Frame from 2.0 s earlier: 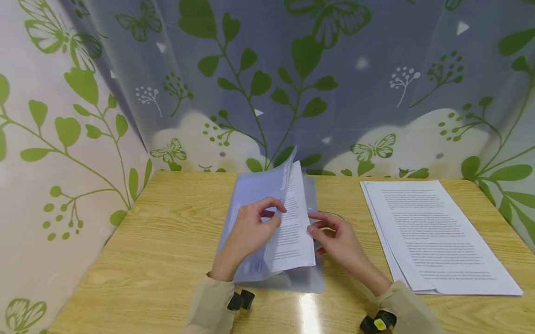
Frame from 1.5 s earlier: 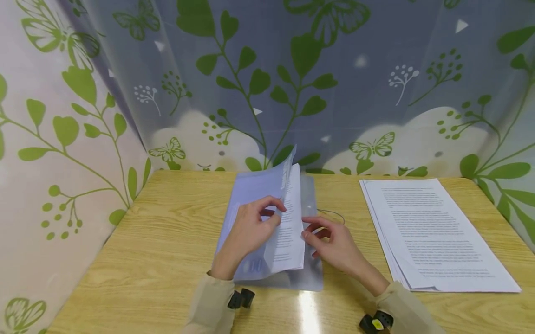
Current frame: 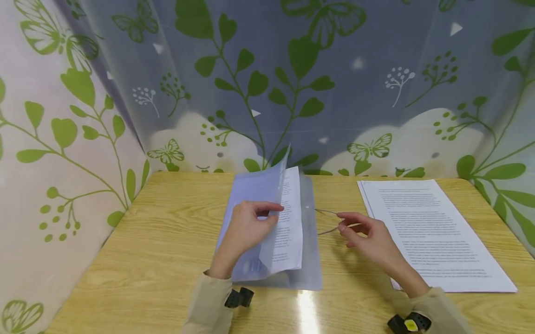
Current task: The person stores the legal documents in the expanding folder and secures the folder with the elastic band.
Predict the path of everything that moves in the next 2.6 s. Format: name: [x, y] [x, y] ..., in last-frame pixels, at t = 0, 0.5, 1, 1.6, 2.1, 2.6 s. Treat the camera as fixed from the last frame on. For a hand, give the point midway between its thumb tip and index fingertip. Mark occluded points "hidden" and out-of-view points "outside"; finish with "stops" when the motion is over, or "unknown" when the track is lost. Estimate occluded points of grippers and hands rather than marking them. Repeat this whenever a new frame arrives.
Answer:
right hand: [335, 219] [355, 219] [373, 219] [398, 221] [426, 225] [447, 227]

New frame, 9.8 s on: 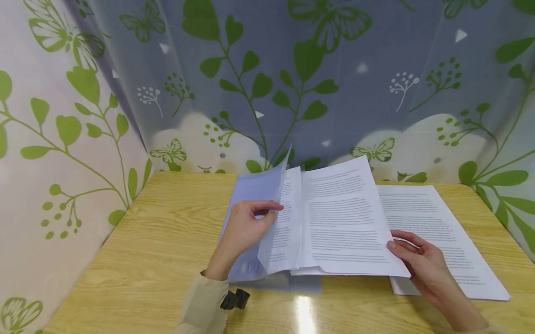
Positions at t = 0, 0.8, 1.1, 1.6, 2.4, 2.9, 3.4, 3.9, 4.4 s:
stack of printed white documents: [344, 220] [338, 220] [336, 219] [333, 219] [329, 220] [325, 221] [324, 221] [322, 221] [319, 222]
right hand: [382, 234] [374, 232] [371, 231] [365, 231] [359, 229] [353, 229] [350, 230] [345, 230] [340, 230]

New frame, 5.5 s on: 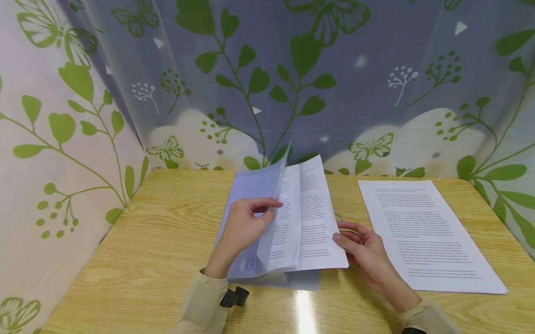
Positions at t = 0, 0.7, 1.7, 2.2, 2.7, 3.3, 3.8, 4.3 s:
stack of printed white documents: [314, 218] [312, 220] [309, 221] [307, 222] [306, 223] [304, 224] stops
right hand: [331, 226] [326, 228] [316, 228] [311, 228] [308, 229] [310, 232] [305, 232] [304, 233]

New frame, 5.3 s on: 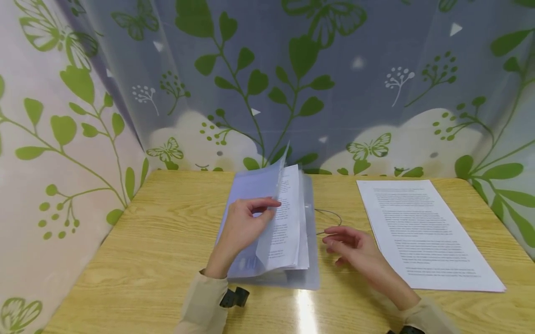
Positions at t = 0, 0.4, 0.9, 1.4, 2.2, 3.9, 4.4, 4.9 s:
right hand: [323, 233] [341, 229] [368, 226] [399, 230] [440, 232] unknown

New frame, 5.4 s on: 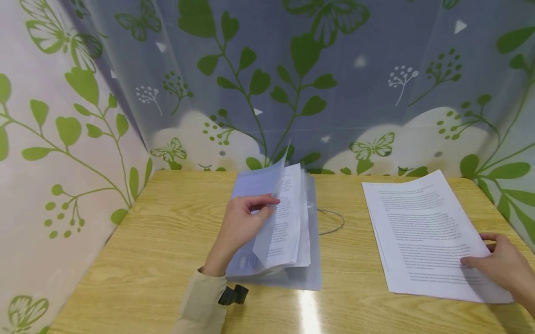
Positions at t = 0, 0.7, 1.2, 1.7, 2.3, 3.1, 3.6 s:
stack of printed white documents: [429, 234] [423, 237] [420, 237] [421, 232] [420, 231] [397, 226] [386, 225]
right hand: [463, 244] [467, 238] [464, 239] [463, 239] [463, 238] [437, 235] [425, 233]

